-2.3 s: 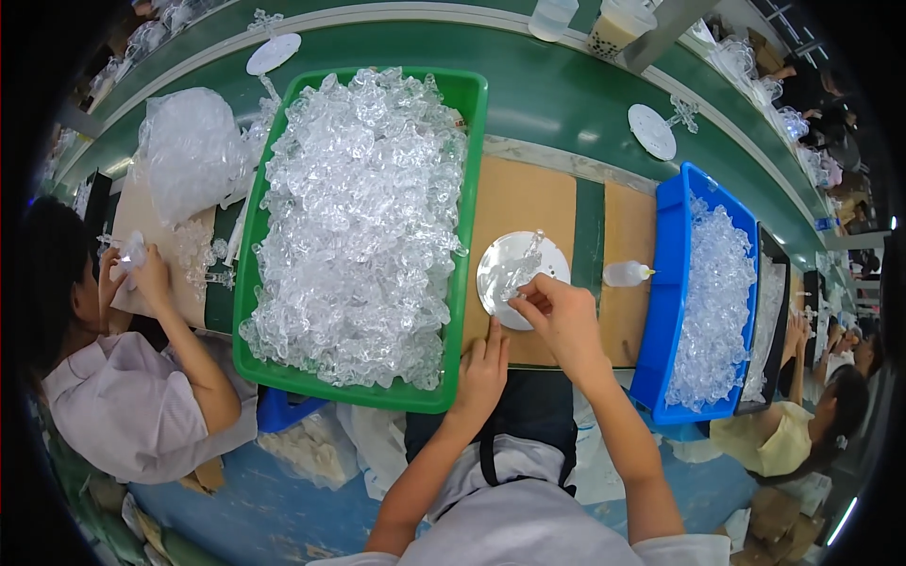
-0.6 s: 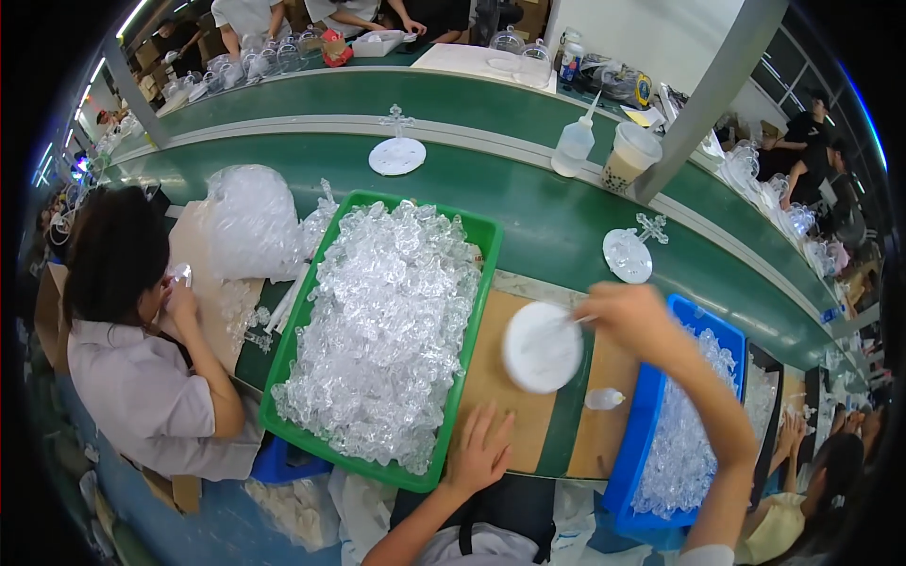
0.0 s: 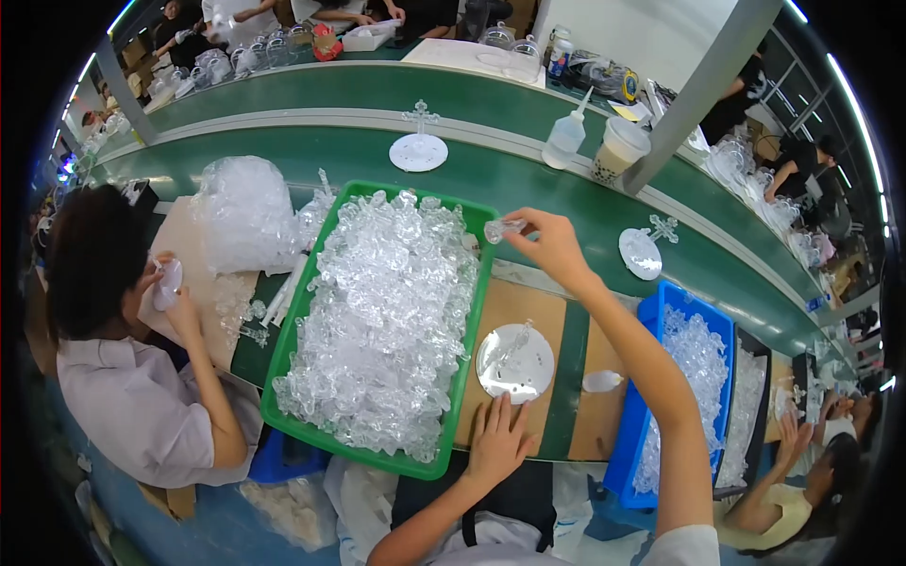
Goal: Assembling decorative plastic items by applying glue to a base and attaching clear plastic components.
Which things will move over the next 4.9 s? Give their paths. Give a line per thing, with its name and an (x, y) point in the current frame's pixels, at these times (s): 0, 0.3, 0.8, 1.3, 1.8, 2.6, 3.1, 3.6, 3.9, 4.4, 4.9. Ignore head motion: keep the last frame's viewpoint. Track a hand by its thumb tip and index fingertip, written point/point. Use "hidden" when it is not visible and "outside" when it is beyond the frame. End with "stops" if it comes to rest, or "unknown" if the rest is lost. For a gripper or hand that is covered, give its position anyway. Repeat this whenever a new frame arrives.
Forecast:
white disc base with clear cross: (418, 151) (418, 151) (418, 151) (418, 151) (418, 151) (418, 151) (418, 151) (418, 151) (418, 151) (587, 208) (564, 301)
clear plastic figurine: (500, 229) (553, 341) (514, 380) (510, 384) (513, 389) (510, 389) (511, 390) (517, 390) (504, 396) stops
left hand: (532, 436)/(527, 403) (530, 444)/(528, 414) (503, 429)/(501, 404) (503, 429)/(502, 405) (507, 426)/(509, 402) (507, 424)/(514, 402) (509, 425)/(514, 404) (517, 431)/(516, 402) (509, 435)/(510, 404) (507, 435)/(510, 411) (513, 444)/(512, 417)
right hand: (505, 238)/(507, 224) (558, 341)/(549, 334) (515, 389)/(526, 380) (511, 391)/(522, 385) (514, 393)/(523, 384) (506, 395)/(519, 388) (511, 395)/(521, 385) (517, 400)/(525, 383) (579, 291)/(590, 267) (603, 209)/(599, 205) (539, 412)/(549, 382)

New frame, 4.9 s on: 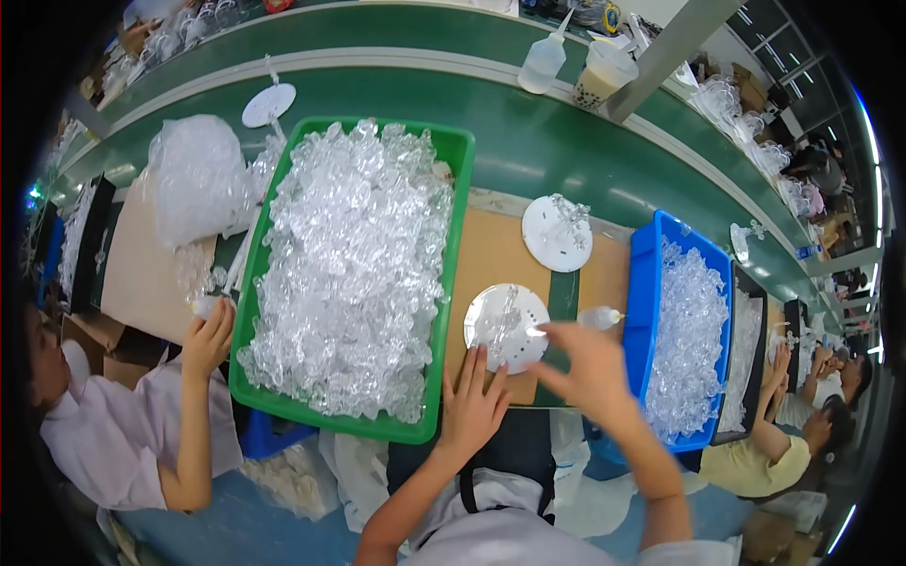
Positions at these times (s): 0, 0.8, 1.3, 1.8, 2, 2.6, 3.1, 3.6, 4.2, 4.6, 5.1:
white disc base with clear cross: (269, 105) (269, 105) (269, 105) (269, 105) (269, 105) (269, 105) (269, 105) (489, 107) (505, 258) stops
clear plastic figurine: (497, 348) (502, 355) (504, 355) (521, 351) (520, 350) (508, 351) (487, 361) stops
left hand: (508, 395)/(505, 365) (503, 399)/(507, 376) (504, 398)/(505, 373) (502, 401)/(509, 370) (503, 401)/(511, 370) (510, 395)/(510, 367) (495, 398)/(499, 370) (491, 404)/(497, 380) (483, 400)/(488, 374) stops
right hand: (536, 360)/(546, 326) (504, 363)/(515, 349) (502, 363)/(514, 350) (523, 356)/(524, 345) (517, 356)/(522, 346) (504, 354)/(520, 346) (511, 125)/(525, 103) (521, 84)/(525, 84) (548, 191)/(532, 177) (663, 265)/(668, 246) (672, 252)/(673, 240)

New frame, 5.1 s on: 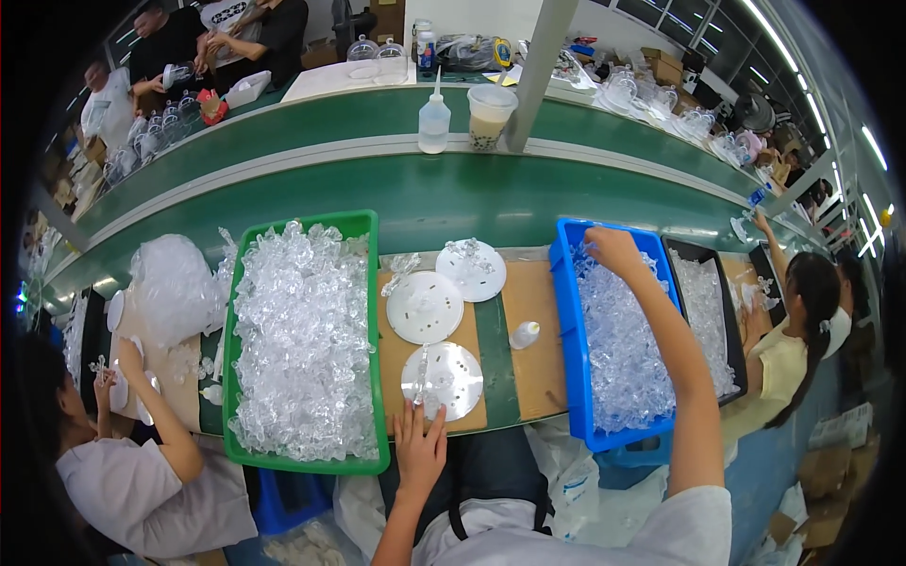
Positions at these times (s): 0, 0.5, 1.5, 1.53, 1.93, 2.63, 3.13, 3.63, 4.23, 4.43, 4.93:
small glue bottle with yellow tip: (524, 334) (524, 334) (524, 334) (524, 334) (524, 334) (512, 396) (502, 431) (491, 431) (497, 422) (498, 418) (494, 431)
small clear plastic figurine: hidden (578, 258) (448, 388) stops
right hand: (589, 250)/(587, 239) (578, 266)/(580, 249) (468, 401)/(451, 397) (468, 402)/(450, 399) (473, 403)/(457, 398) (497, 402)/(515, 378) (503, 451)/(494, 418) (489, 452)/(480, 419) (494, 444)/(489, 412) (493, 441)/(490, 407) (487, 455)/(488, 419)

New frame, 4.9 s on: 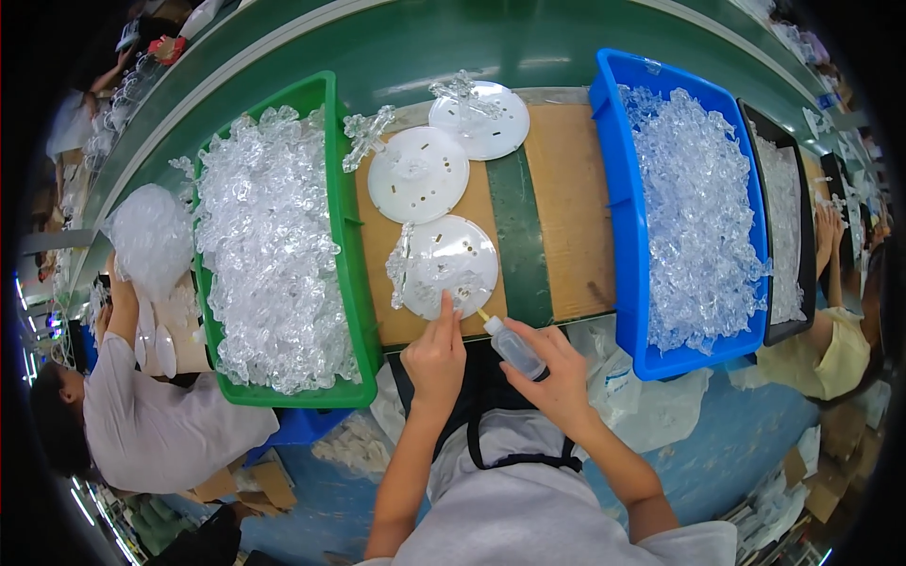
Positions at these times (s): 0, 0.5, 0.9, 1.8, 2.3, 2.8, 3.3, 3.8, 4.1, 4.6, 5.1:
white disc base with clear cross: (447, 267) (450, 266) (453, 265) (447, 266) (447, 266) (518, 165) (702, 51) stops
white disc base with clear cross: (419, 174) (419, 174) (419, 174) (419, 174) (419, 174) (419, 174) (433, 173) (435, 252) (404, 259) stops
small glue bottle with yellow tip: (515, 348) (481, 349) (474, 350) (547, 305) (567, 240) stops
clear plastic figurine: hidden hidden hidden hidden hidden hidden hidden (339, 235) (413, 336) (454, 275) (452, 276)
left hand: (457, 314)/(448, 288) (433, 304)/(417, 276) (431, 301)/(419, 276) (436, 304)/(421, 279) (451, 352)/(432, 328) (453, 348)/(446, 329) (471, 249)/(444, 212) (477, 320)/(455, 288) (415, 359)/(424, 326) (452, 312)/(438, 284) (472, 323)/(459, 294)
right hand: (512, 366)/(513, 321) (477, 367)/(479, 321) (471, 366)/(470, 323) (532, 315)/(567, 280) (556, 320)/(561, 270) (576, 79)/(543, 62) outside (355, 251)/(342, 225) (461, 334)/(410, 326) (470, 280)/(468, 260) (457, 281)/(465, 260)

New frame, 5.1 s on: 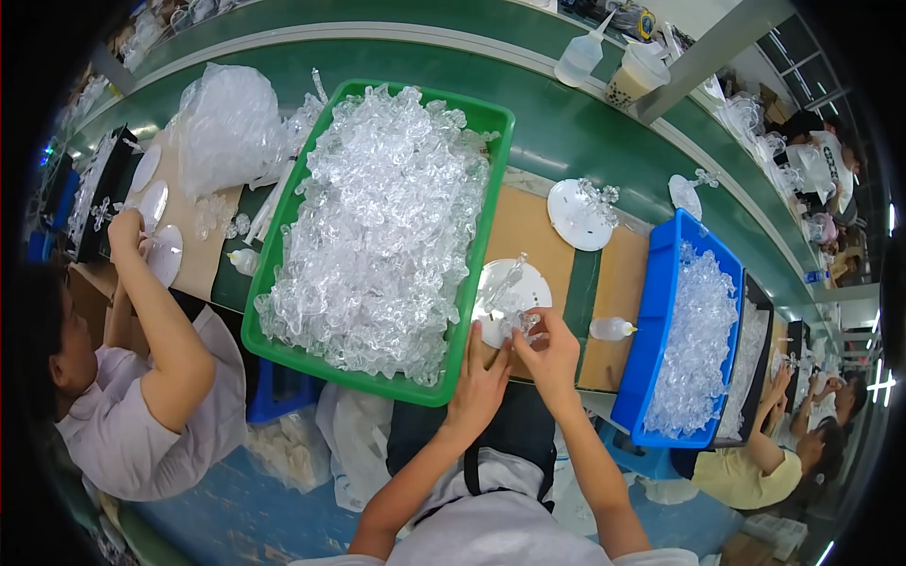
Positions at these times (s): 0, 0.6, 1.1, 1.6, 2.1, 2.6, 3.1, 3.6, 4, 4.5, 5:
clear plastic figurine: (521, 324) (507, 314) (497, 315) (500, 322) (495, 317) (495, 317) (495, 317) (495, 317) (495, 317) hidden hidden
small clear plastic figurine: hidden hidden hidden hidden (682, 249) (593, 325) (519, 318) (508, 318) (512, 314) stops
right hand: (519, 330)/(530, 316) (503, 326)/(517, 314) (497, 326)/(508, 313) (511, 330)/(521, 318) (681, 251)/(686, 239) (617, 327)/(613, 306) (533, 330)/(525, 317) (499, 331)/(508, 307) (503, 323)/(518, 320) (504, 322)/(523, 322) (503, 316)/(520, 305)

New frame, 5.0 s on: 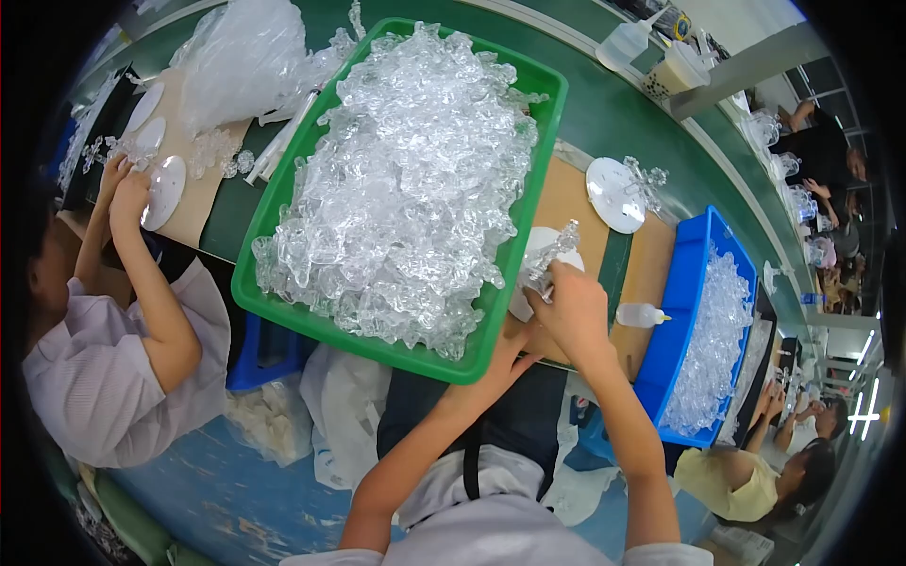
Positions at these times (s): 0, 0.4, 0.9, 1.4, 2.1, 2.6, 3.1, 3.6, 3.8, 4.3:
white disc base with clear cross: (545, 273) (557, 276) (557, 277) (557, 278) (558, 279) (566, 277) (557, 279) stops
small clear plastic figurine: (539, 283) (559, 290) (560, 293) (555, 292) (580, 292) (593, 293) (577, 295) stops
left hand: (536, 359)/(538, 319) (552, 360)/(558, 316) (549, 359)/(555, 320) (545, 354)/(554, 317) (544, 309)/(525, 274) (561, 314)/(547, 275) (551, 306)/(539, 285) (543, 304)/(534, 285) stops
right hand: (531, 289)/(551, 279) (547, 294)/(565, 282) (547, 297)/(564, 287) (543, 294)/(561, 288) (563, 297)/(576, 289) (581, 298)/(591, 281) (566, 298)/(579, 283) (556, 296)/(573, 279) (565, 296)/(582, 283) (557, 295)/(577, 288)

